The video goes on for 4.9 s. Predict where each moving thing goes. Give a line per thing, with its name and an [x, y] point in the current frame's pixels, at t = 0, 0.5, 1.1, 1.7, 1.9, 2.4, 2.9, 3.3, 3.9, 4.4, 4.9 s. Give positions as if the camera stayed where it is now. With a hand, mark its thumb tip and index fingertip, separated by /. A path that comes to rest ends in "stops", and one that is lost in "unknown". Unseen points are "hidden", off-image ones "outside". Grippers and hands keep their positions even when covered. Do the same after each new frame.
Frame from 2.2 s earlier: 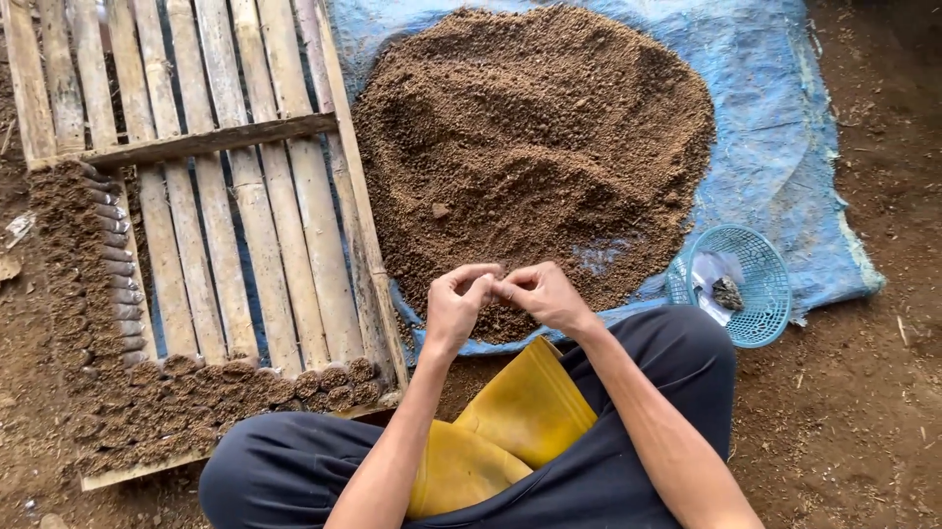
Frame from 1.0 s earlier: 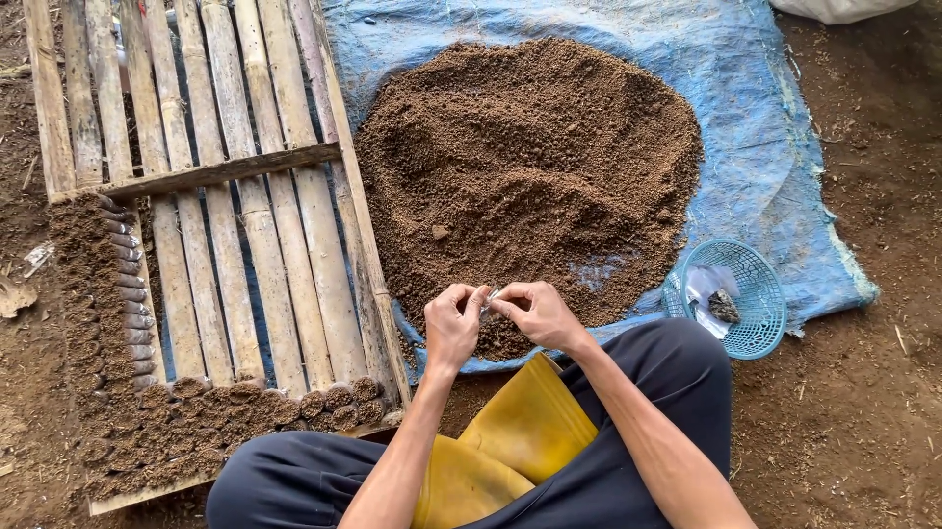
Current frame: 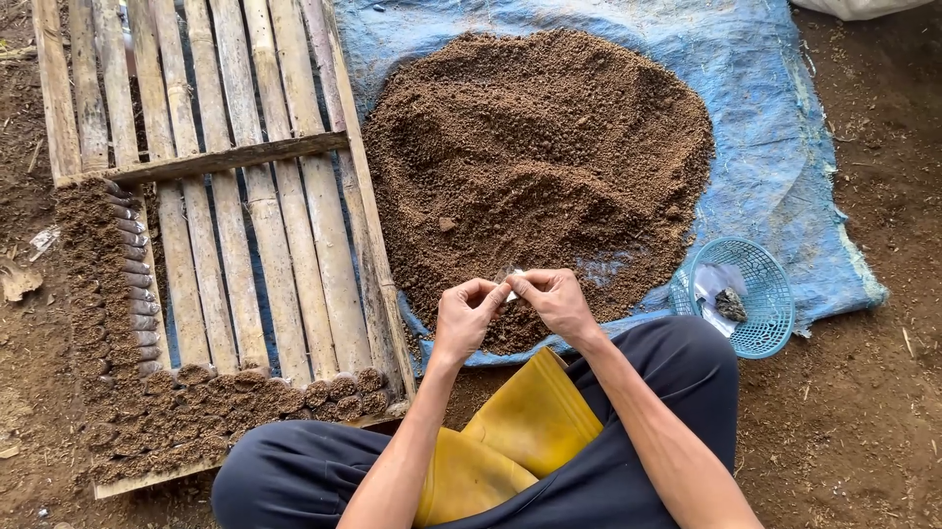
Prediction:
small clear plastic seedling bag: [511, 287] [509, 289] [509, 283] [514, 278] [498, 267] [503, 286] stops
left hand: [513, 287]/[509, 296] [507, 287]/[509, 299] [503, 281]/[505, 297] [493, 275]/[500, 288] [478, 270]/[489, 283] [507, 280]/[495, 265] [495, 274]/[493, 281] [505, 282]/[501, 286] [494, 281]/[494, 287] [493, 281]/[493, 287] [504, 286]/[499, 294]
right hand: [506, 276]/[502, 285] [508, 270]/[506, 280] [514, 268]/[511, 277] [533, 255]/[526, 266] [534, 255]/[520, 259] [500, 285]/[503, 284] [498, 291]/[507, 286] [502, 289]/[508, 282] [510, 277]/[508, 280] stops

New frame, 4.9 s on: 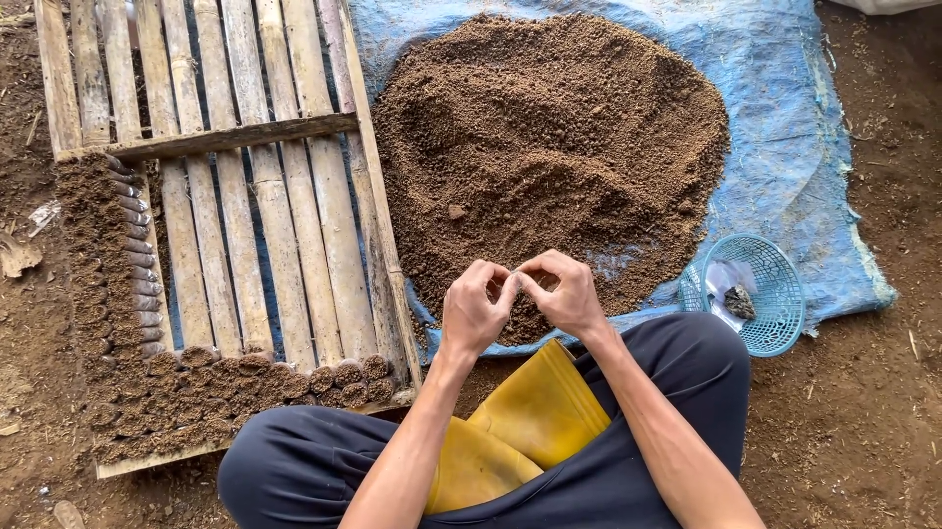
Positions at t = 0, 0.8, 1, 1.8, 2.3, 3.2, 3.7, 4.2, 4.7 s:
left hand: [516, 277]/[510, 285] [498, 286]/[499, 273] [508, 280]/[501, 272] [512, 288]/[507, 298] [507, 280]/[511, 277] [485, 262]/[506, 277] [491, 265]/[510, 290] [495, 283]/[496, 292] [506, 287]/[504, 293]

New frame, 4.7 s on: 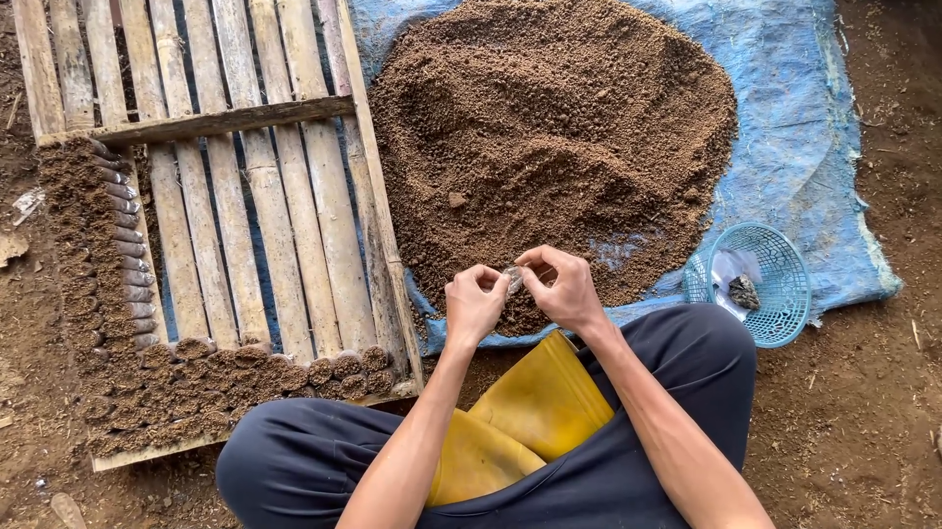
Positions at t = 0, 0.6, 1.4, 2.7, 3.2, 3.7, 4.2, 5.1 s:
small clear plastic seedling bag: [511, 279] [504, 270] [494, 264] stops
left hand: [509, 279]/[507, 284] [493, 277]/[492, 279] [486, 263]/[489, 264] [489, 265]/[486, 272] [485, 266]/[484, 274] [484, 265]/[481, 265] [493, 266]/[491, 274] [491, 263]/[493, 267]
right hand: [522, 272]/[517, 264] [540, 261]/[537, 245] [504, 226]/[514, 201] [514, 205]/[529, 181] [497, 235]/[508, 208] [561, 198]/[544, 212] [526, 200]/[511, 222] [533, 207]/[511, 237]

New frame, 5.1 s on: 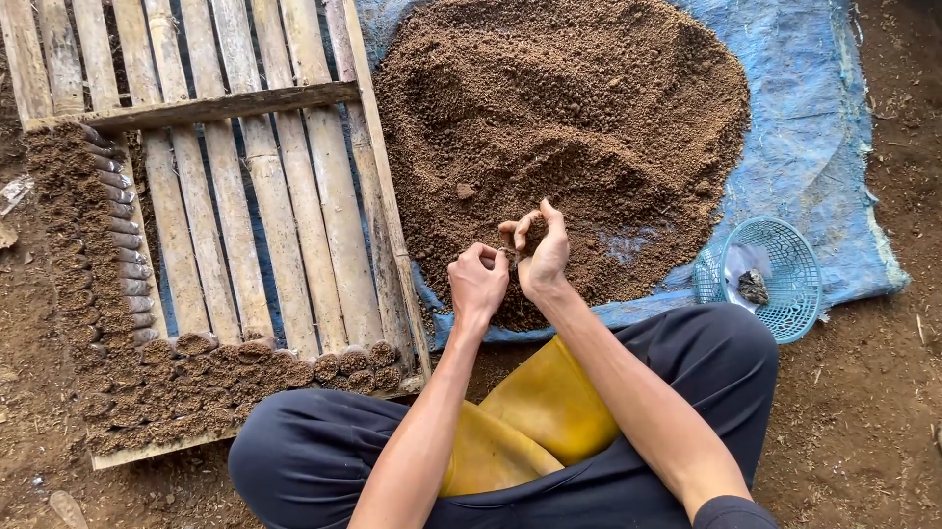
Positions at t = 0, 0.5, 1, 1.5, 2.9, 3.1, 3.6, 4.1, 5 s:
right hand: [548, 201]/[524, 231] [514, 234]/[514, 227] [513, 264]/[516, 252] [509, 255]/[512, 238] [518, 245]/[512, 235] [520, 246]/[515, 235] [529, 296]/[538, 238] [536, 266]/[534, 250] [539, 262]/[516, 240]

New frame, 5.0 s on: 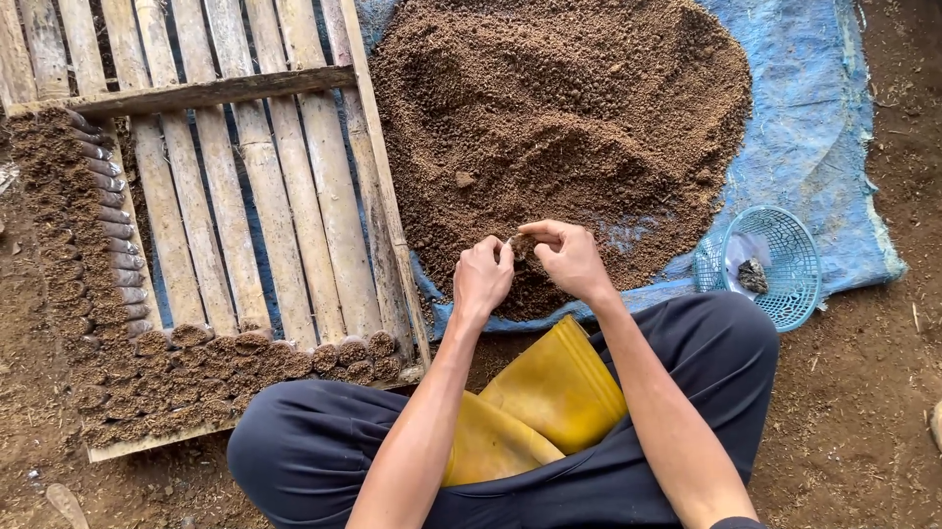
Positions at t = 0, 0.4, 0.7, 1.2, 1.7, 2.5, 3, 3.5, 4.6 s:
right hand: [539, 250]/[516, 228] [528, 240]/[517, 222] [512, 240]/[515, 227] [520, 240]/[518, 231] [527, 237]/[520, 227] [537, 245]/[530, 230] [533, 265]/[524, 243] [534, 241]/[528, 228] [524, 236]/[521, 228]

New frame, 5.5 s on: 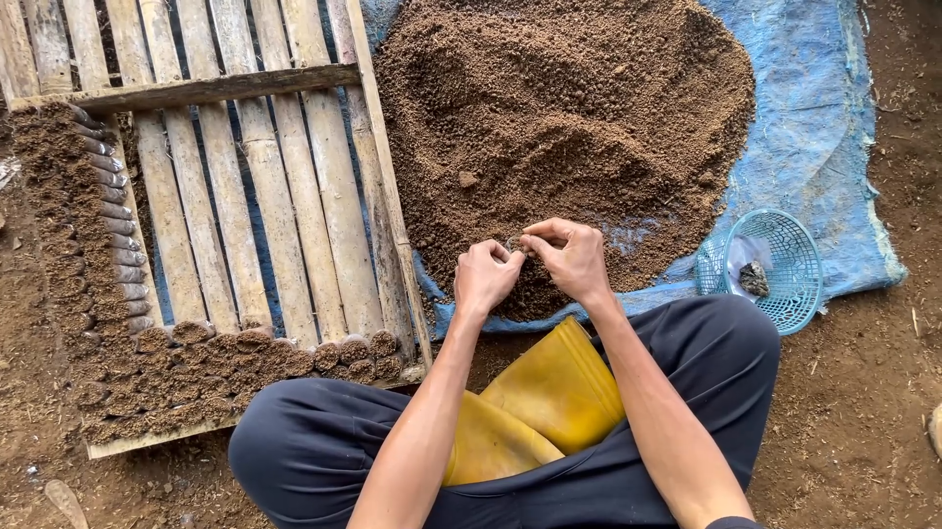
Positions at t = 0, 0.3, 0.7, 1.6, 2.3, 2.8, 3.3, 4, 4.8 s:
right hand: [529, 238]/[524, 230] [529, 235]/[531, 231] [531, 256]/[529, 252] [531, 266]/[525, 247] [529, 235]/[523, 225] [536, 250]/[516, 231] [529, 242]/[518, 229] [519, 249]/[521, 240] [543, 271]/[534, 260]

